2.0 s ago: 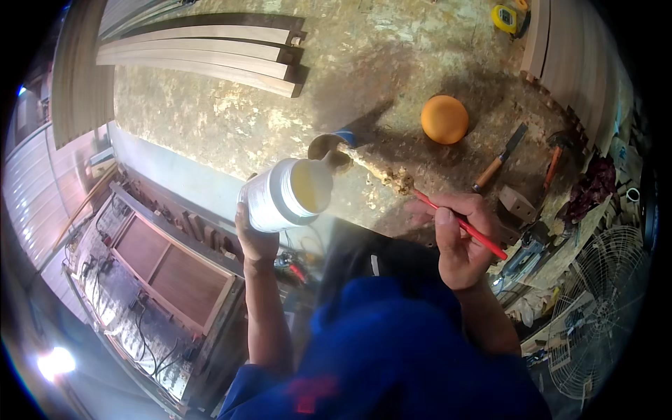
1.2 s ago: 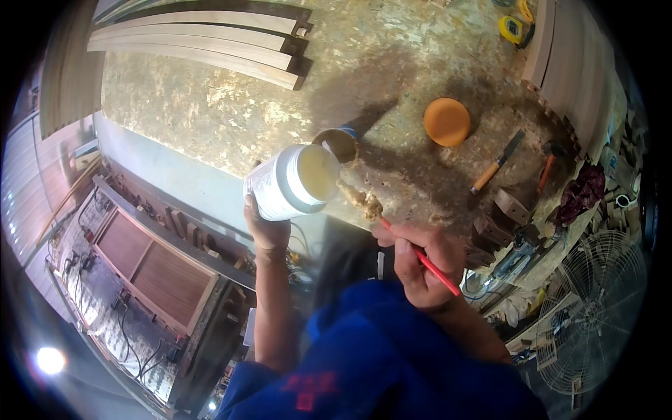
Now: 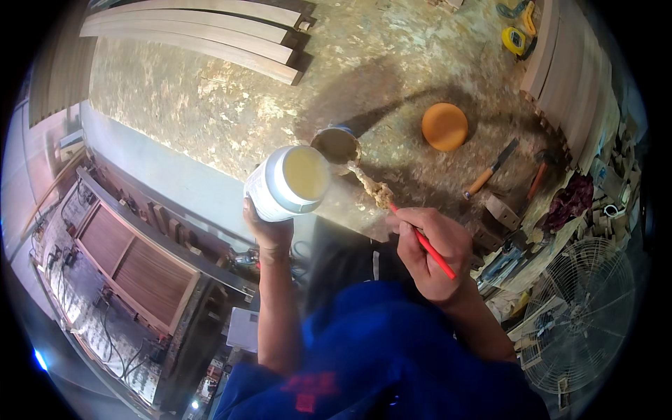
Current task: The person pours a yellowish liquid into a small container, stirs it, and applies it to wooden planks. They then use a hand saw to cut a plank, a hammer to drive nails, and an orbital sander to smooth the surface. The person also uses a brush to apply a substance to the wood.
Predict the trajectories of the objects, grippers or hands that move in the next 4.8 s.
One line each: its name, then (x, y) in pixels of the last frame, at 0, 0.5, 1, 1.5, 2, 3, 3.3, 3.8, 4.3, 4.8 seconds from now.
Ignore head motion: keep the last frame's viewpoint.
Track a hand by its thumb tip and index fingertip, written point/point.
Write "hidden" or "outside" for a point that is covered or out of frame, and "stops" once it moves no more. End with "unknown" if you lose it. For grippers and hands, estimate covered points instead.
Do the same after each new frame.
white plastic glue jar: (288, 183) (287, 188) (282, 218) (285, 242) (299, 235) (266, 253) (266, 265) (410, 246) (493, 182) (510, 103)
orange jar lid: (444, 126) (444, 126) (444, 126) (444, 126) (444, 126) (440, 126) (441, 118) (489, 253) (528, 188) (540, 105)
red-handled glue brush: (399, 213) (393, 203) (364, 155) (361, 147) stops
left hand: (243, 196)/(261, 172) (245, 201)/(267, 175) (267, 210)/(286, 184) (311, 234)/(308, 208) (271, 242)/(300, 211) (254, 240)/(275, 213) (271, 249)/(296, 226) (356, 222)/(400, 210) (458, 163)/(454, 143) (468, 84)/(478, 85)
right hand: (407, 220)/(403, 212) (410, 215)/(409, 205) (381, 188)/(379, 165) (314, 271)/(289, 229) (330, 287)/(294, 262) (444, 171)/(430, 122) (441, 136)/(442, 89) (482, 298)/(504, 195) (524, 199)/(534, 140) (523, 134)/(537, 59)

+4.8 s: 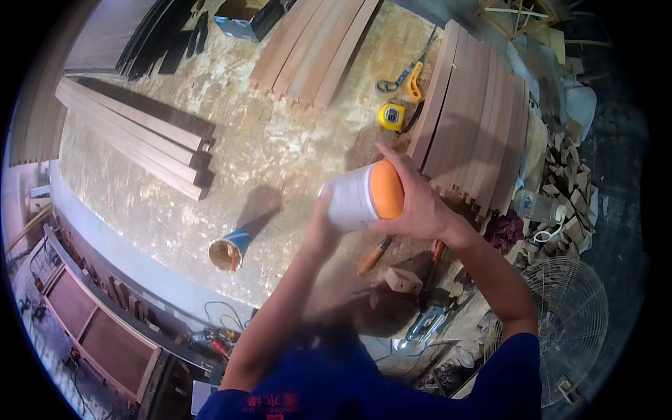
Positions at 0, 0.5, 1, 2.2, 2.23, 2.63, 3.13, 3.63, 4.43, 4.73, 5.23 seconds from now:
white plastic glue jar: (355, 197) (402, 53) (390, 58) stops
orange jar lid: (386, 189) (412, 37) (405, 43) stops
red-handled glue brush: (232, 257) (232, 257) (241, 256) (204, 362) (225, 366) (335, 261) (329, 220) (330, 218) (330, 218) (330, 218) (317, 198)
blue paper cup: (228, 251) (228, 251) (233, 252) (254, 332) (262, 336) (335, 254) (328, 219) (336, 217) (336, 217) (336, 217) (323, 205)
maroon rag: (505, 231) (505, 231) (505, 231) (505, 231) (505, 231) (495, 241) (493, 278) (249, 321) (226, 218) (233, 286) (335, 309)
left hand: (324, 185)/(347, 178) (333, 280)/(334, 272) (258, 256)/(237, 229) (254, 338)/(232, 270) (260, 338)/(235, 269) (326, 258)/(326, 223) (327, 232)/(321, 189) (247, 327)/(270, 308) (164, 318)/(183, 305) (205, 298)/(203, 274) (330, 219)/(323, 184)
right hand: (376, 220)/(385, 142) (401, 45)/(408, 17) (337, 230)/(331, 197) (272, 335)/(306, 278) (282, 337)/(313, 279) (484, 246)/(509, 226) (497, 298)/(513, 285) (250, 316)/(255, 295) (226, 230)/(228, 216) (235, 300)/(235, 287) (328, 310)/(349, 297)

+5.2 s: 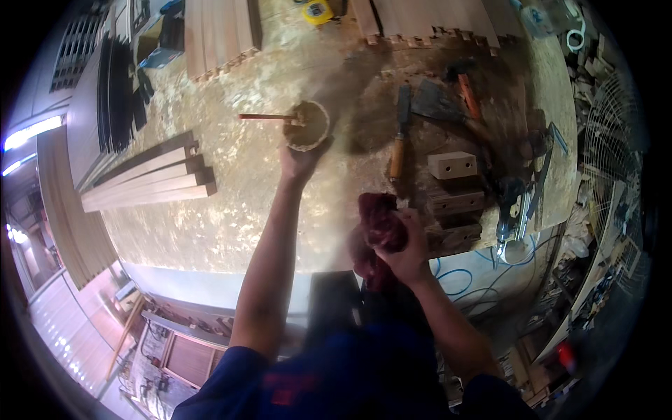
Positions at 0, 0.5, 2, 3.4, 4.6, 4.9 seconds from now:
red-handled glue brush: (271, 117) (199, 185) (53, 265) (221, 65) (243, 68) (243, 68)
blue paper cup: (306, 126) (273, 187) (122, 239) (275, 77) (298, 77) (298, 77)
maroon rag: (379, 233) (345, 182) (125, 311) (566, 106) (543, 101) (528, 96)
left hand: (332, 139)/(307, 111) (310, 210)/(310, 165) (134, 259)/(162, 190) (299, 80)/(288, 69) (419, 263)/(421, 233) (255, 273)/(261, 266)
right hand: (379, 240)/(394, 213) (314, 197)/(315, 143) (209, 272)/(164, 259) (569, 96)/(584, 84) (550, 79)/(560, 64) (259, 207)/(256, 189)

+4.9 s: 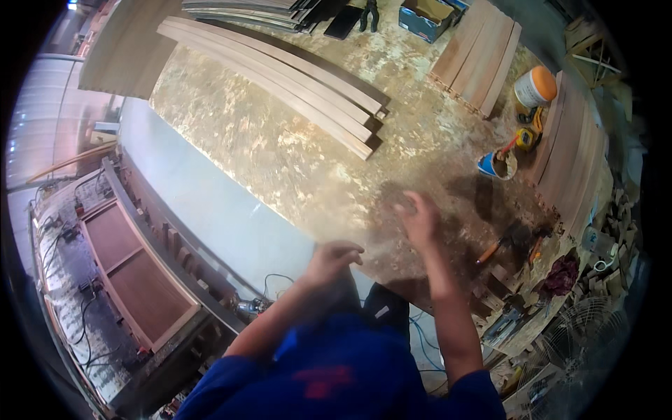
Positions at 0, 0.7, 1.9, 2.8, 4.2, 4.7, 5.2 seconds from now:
long wooden rail: (271, 87) (271, 87) (247, 113) (234, 149) (240, 184) (265, 124) (259, 111)
long wooden rail: (273, 76) (260, 70) (258, 86) (242, 141) (243, 172) (271, 115) (265, 104)
long wooden rail: (275, 65) (275, 65) (275, 65) (275, 65) (275, 65) (275, 65) (249, 51)
left hand: (355, 252)/(360, 250) (268, 161)/(276, 162) (283, 130)/(275, 134) (260, 147)/(240, 149) (204, 162)/(217, 150) (223, 96)/(237, 88) (229, 91)/(242, 79)
right hand: (399, 208)/(408, 194) (367, 135)/(385, 126) (355, 174)/(364, 160) (344, 290)/(354, 274) (359, 253)/(366, 239) (303, 155)/(307, 159) (349, 121)/(358, 108)

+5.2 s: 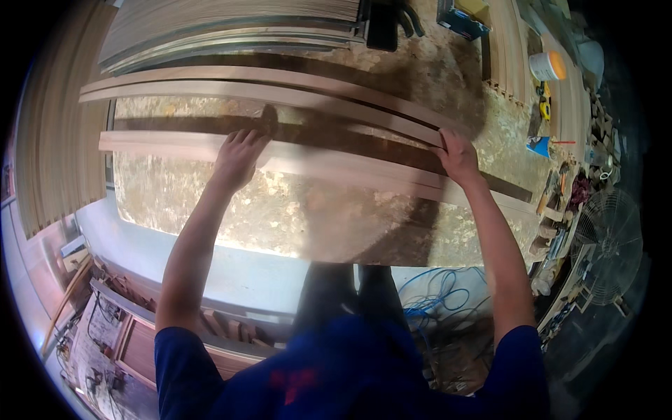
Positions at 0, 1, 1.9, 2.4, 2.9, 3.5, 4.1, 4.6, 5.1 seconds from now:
long wooden rail: (310, 168) (397, 175) (429, 184) (443, 164) stops
long wooden rail: (312, 155) (401, 161) (431, 171) (447, 152) stops
long wooden rail: (268, 91) (399, 244) (468, 232) (468, 232) (447, 220) (512, 217) (499, 215) (504, 214) (480, 209)
wood-handled chisel: (548, 197) (548, 197) (550, 173) stops
flat metal file: hidden hidden hidden (568, 233) (561, 234) (562, 225) (573, 218) (573, 218) hidden
left hand: (251, 157)/(266, 134) (344, 223)/(348, 226) (428, 192)/(440, 157) (457, 208)/(462, 187) (421, 225)/(428, 212) (505, 222)/(509, 216) (500, 220)/(503, 210) (464, 215)/(468, 202) (465, 209)/(464, 200)
right hand: (436, 149)/(442, 134) (487, 262)/(487, 254) (546, 191)/(550, 180) (553, 222)/(554, 224) (551, 241)/(553, 240) (550, 248)/(553, 245) (555, 202)/(559, 198) (553, 223)/(553, 213) (551, 230)/(554, 218)

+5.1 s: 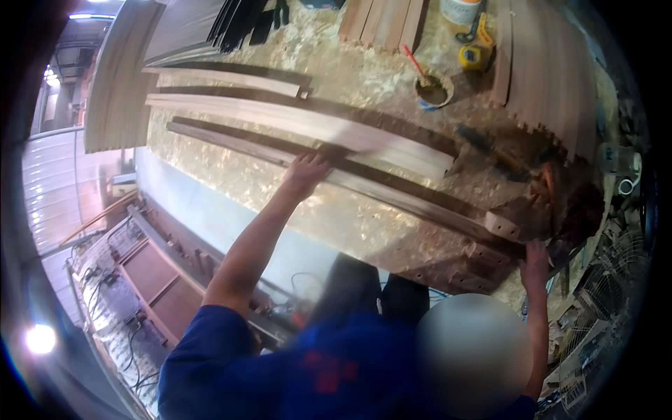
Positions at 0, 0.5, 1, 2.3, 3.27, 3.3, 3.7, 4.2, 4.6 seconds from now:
short wooden rail with tenon ends: (349, 19) (349, 19) outside (295, 265) (324, 235) (323, 238) (294, 277) (232, 341) (217, 342)
narrow hand saw: hidden (472, 29) (472, 29) (496, 48) (510, 269) (502, 275) (428, 315) (387, 362) (384, 387)
left hand: (327, 174)/(328, 165) (347, 146)/(346, 139) (342, 52)/(342, 62) (323, 274)/(319, 269) (302, 224)/(310, 210) (300, 224)/(310, 209) (298, 243)/(304, 223) (277, 281)/(251, 264) (260, 289)/(232, 274)
right hand: (522, 263)/(528, 244) (522, 253)/(528, 240) (414, 254)/(416, 250) (476, 37)/(479, 33) (472, 275)/(460, 278) (459, 284)/(446, 284) (350, 310)/(348, 300) (318, 353)/(317, 354) (325, 369)/(326, 369)

